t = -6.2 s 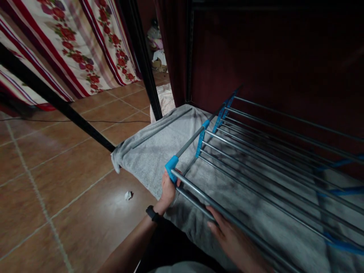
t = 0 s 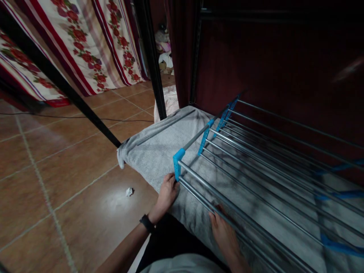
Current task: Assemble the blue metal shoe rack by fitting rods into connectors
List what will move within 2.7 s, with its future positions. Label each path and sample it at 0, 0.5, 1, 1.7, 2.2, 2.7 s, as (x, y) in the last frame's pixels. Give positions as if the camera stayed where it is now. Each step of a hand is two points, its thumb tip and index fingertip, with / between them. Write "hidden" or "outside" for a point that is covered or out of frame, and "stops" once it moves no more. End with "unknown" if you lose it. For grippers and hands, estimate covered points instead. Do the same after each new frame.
metal shoe rack with blue connectors: (263, 174) (261, 175) (260, 174) (261, 174) (259, 176) (256, 161)
right hand: (211, 214)/(210, 207) (212, 216)/(210, 211) (213, 215)/(211, 209) (214, 217)/(210, 213) (215, 216)/(206, 209) (227, 228)/(225, 213)

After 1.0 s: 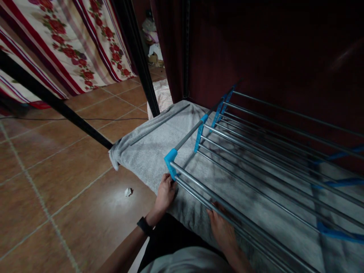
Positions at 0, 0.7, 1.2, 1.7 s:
metal shoe rack with blue connectors: (257, 168) (258, 169) (256, 170) (253, 156)
right hand: (211, 212)/(209, 206) (213, 214)/(209, 209) (213, 213)/(204, 206) (225, 225)/(223, 209)

